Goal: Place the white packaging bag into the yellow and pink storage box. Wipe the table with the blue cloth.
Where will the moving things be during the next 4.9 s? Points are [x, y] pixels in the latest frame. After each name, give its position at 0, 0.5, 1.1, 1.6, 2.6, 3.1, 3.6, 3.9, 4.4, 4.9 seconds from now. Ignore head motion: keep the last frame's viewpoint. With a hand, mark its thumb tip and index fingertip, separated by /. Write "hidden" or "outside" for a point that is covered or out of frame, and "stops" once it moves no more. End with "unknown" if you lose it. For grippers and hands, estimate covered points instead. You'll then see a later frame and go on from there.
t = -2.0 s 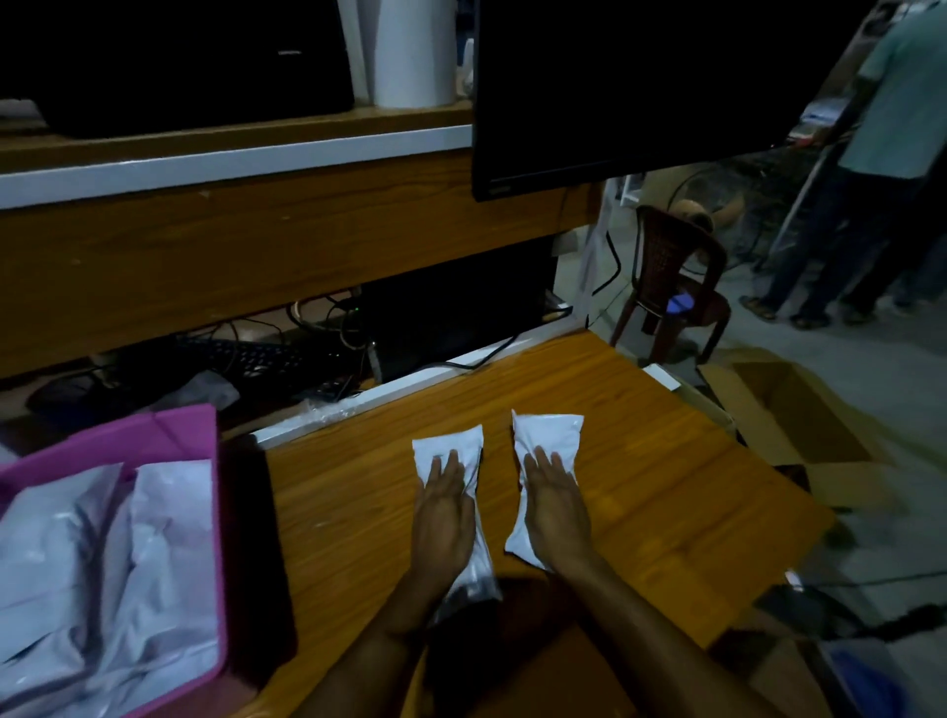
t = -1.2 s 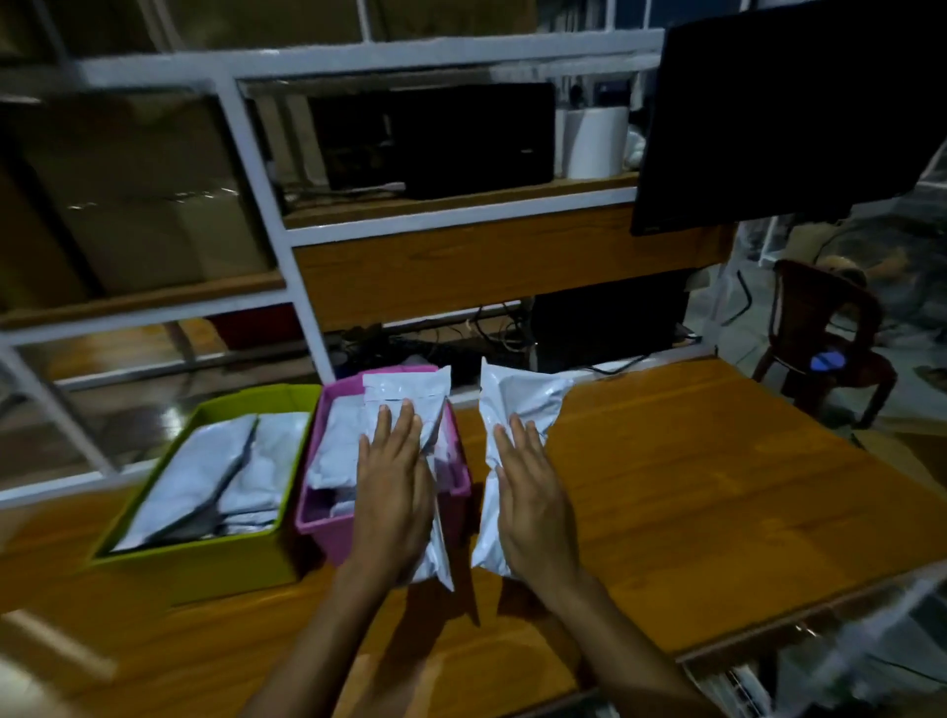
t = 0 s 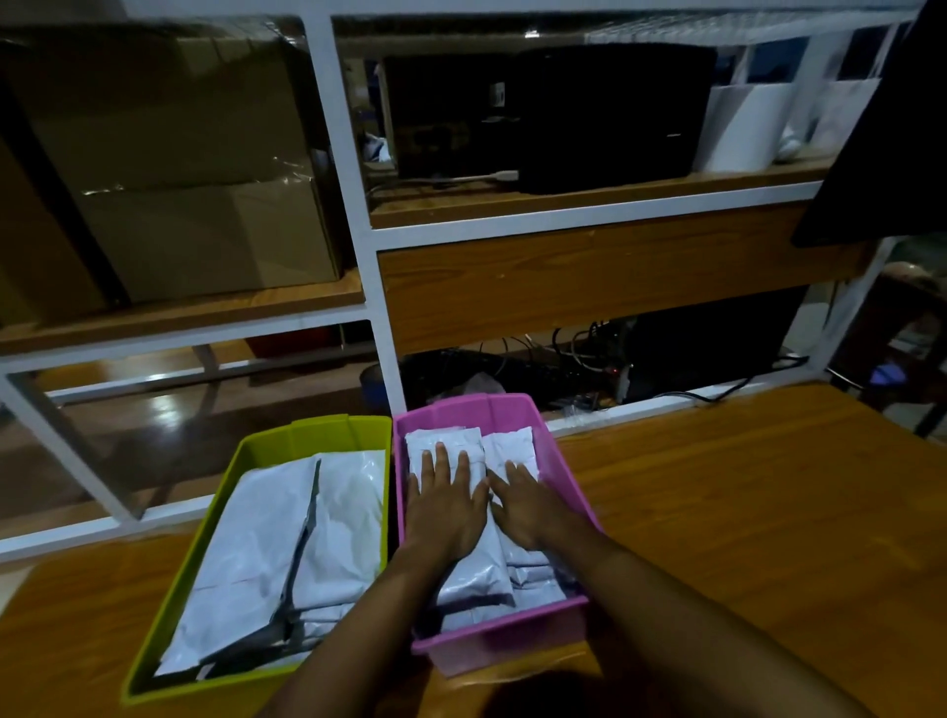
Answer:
white packaging bag: [459, 518] outside outside outside outside outside outside outside outside hidden
white packaging bag: [519, 497] outside outside outside outside outside outside outside outside hidden
pink storage box: [491, 533] [491, 533] [474, 543] [251, 635] outside outside outside outside outside hidden
yellow storage box: [274, 560] [274, 560] [270, 578] outside outside outside outside outside outside hidden
left hand: [482, 478]/[460, 446] [465, 477]/[447, 451] [328, 667]/[334, 689] outside outside outside outside outside outside outside
right hand: [480, 492]/[483, 459] [510, 485]/[518, 431] [545, 575]/[556, 510] [308, 672]/[323, 572] outside outside outside outside outside outside

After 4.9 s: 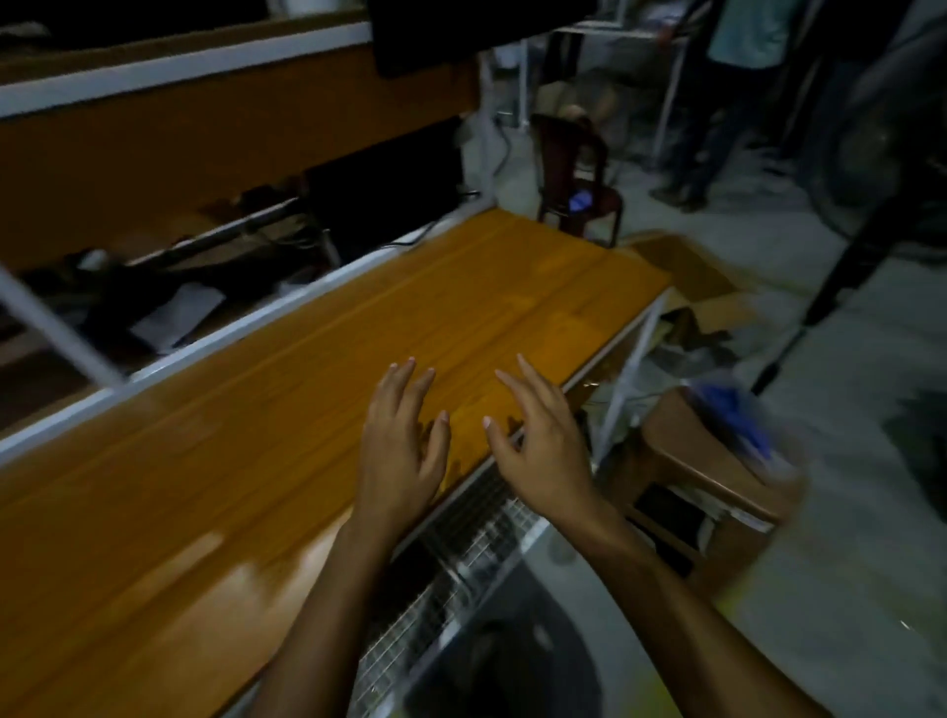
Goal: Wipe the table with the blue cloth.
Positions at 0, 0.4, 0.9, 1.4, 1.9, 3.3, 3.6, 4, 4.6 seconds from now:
blue cloth: [732, 419] [732, 419] [726, 384] [711, 409] [732, 379] [600, 279] [548, 279] [504, 258] [490, 252]
left hand: [447, 410]/[433, 370] [604, 316]/[602, 295] [675, 287]/[671, 272] [674, 283]/[671, 269] [668, 274]/[662, 271] [501, 259]/[487, 248] [486, 251]/[473, 241] [460, 244]/[436, 243] [438, 250]/[434, 257]
right hand: [486, 412]/[497, 362] [632, 349]/[651, 323] [747, 381]/[736, 374] [728, 396]/[725, 403] [753, 361]/[757, 350] [576, 256]/[581, 241] [521, 262]/[525, 245] [485, 242]/[480, 233] [470, 241]/[466, 230]

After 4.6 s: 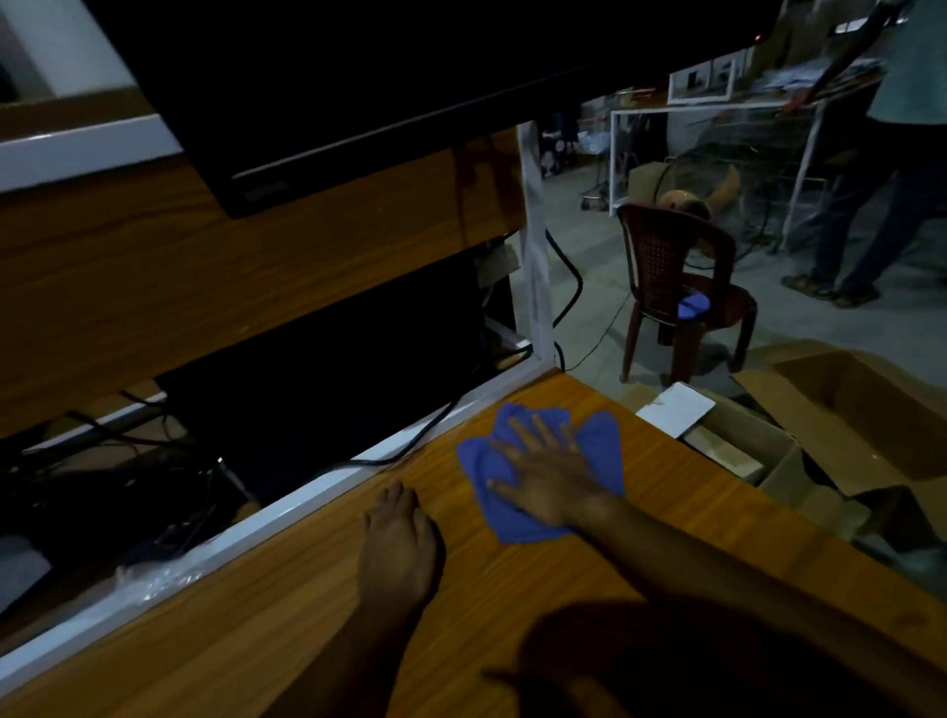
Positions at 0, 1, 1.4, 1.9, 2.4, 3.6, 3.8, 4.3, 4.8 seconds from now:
blue cloth: [540, 471] [418, 536] [458, 608] outside outside outside outside outside [279, 603]
left hand: [420, 505]/[424, 498] [301, 571]/[298, 533] [296, 652]/[287, 588] outside/[265, 688] outside outside outside outside/[108, 688] outside/[87, 677]
right hand: [489, 486]/[495, 431] [356, 551]/[377, 489] [383, 609]/[418, 538] outside/[529, 650] outside outside outside outside/[215, 686] [183, 630]/[234, 551]

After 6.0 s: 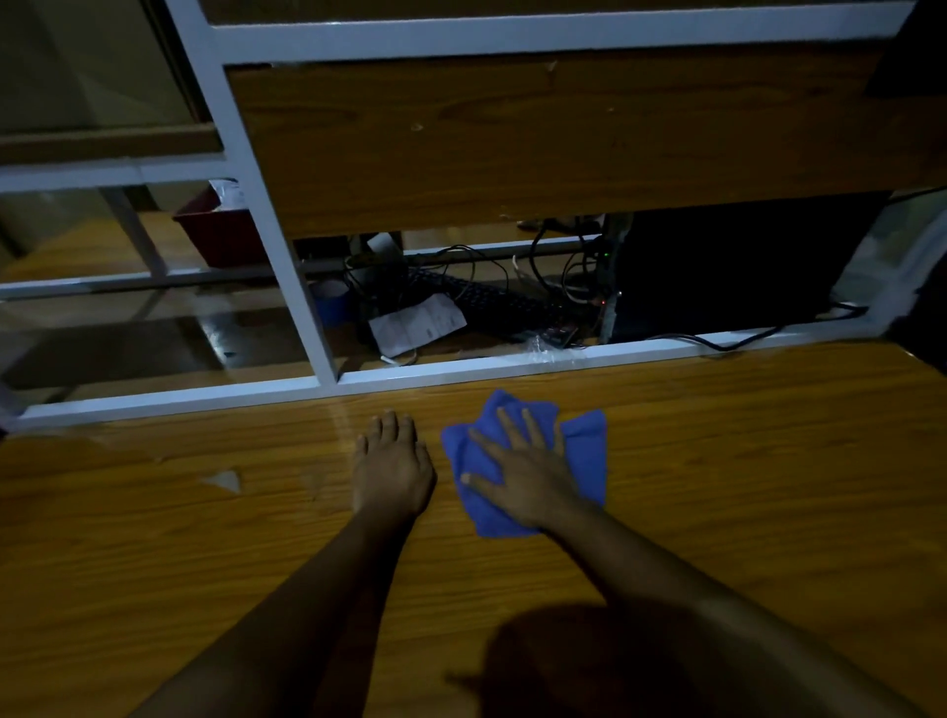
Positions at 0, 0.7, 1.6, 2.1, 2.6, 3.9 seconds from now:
blue cloth: [524, 465] [603, 586] outside outside [407, 682] [349, 455]
left hand: [424, 437]/[407, 415] [415, 522]/[408, 483] outside outside [194, 711]/[189, 639] [163, 499]/[142, 479]
right hand: [464, 480]/[475, 426] [539, 599]/[544, 524] outside outside [303, 699]/[356, 598] [298, 465]/[303, 433]

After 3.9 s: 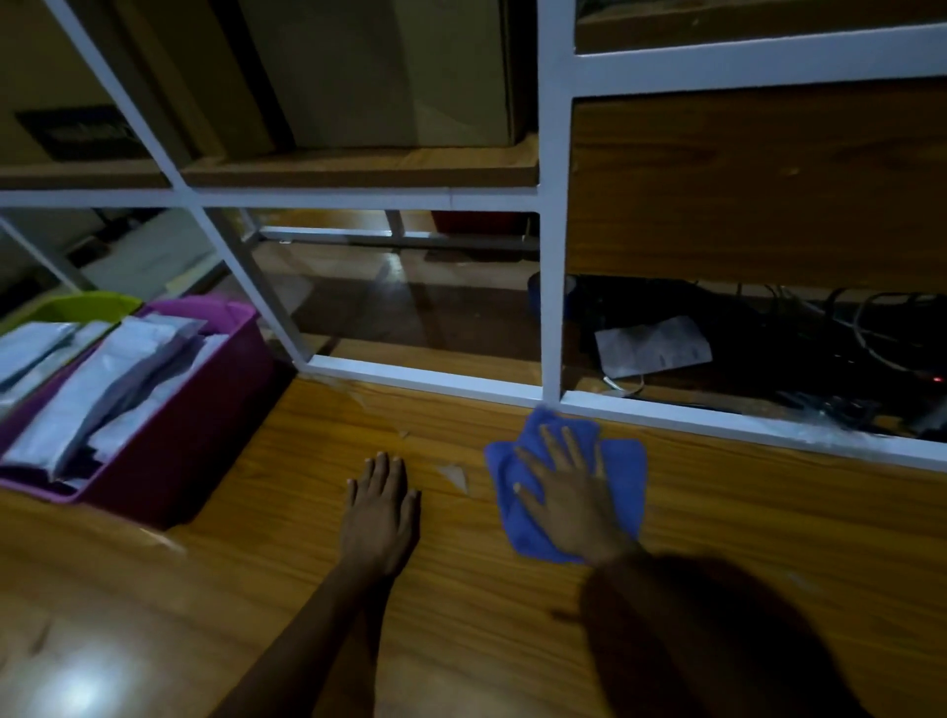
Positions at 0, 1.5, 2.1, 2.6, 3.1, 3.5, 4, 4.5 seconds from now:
blue cloth: [565, 486] [314, 420] [362, 538] [440, 713] outside outside [72, 668] outside
left hand: [412, 486]/[393, 454] [242, 516]/[244, 490] [205, 645]/[202, 592] outside outside outside/[22, 699] outside outside
right hand: [518, 483]/[522, 446] [265, 425]/[279, 397] [300, 563]/[325, 504] outside/[383, 648] outside outside/[184, 704] outside/[21, 658] outside

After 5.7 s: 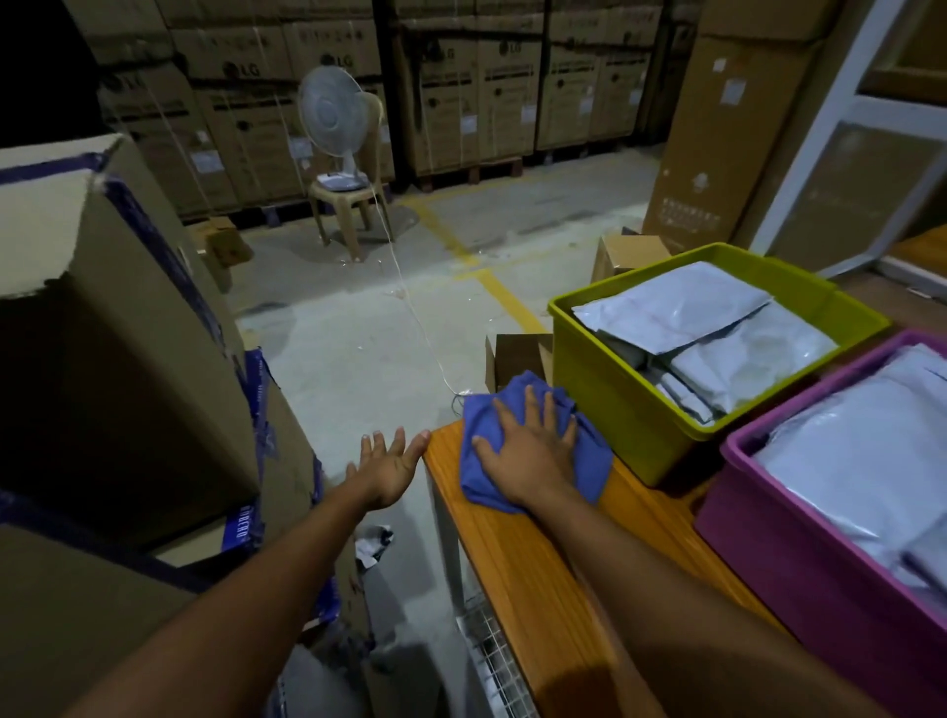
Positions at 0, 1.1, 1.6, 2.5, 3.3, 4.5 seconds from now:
blue cloth: [533, 447] outside outside hidden hidden hidden
left hand: [426, 433]/[405, 427] [559, 590]/[544, 511] outside unknown
right hand: [475, 435]/[498, 393] outside/[728, 696] outside unknown

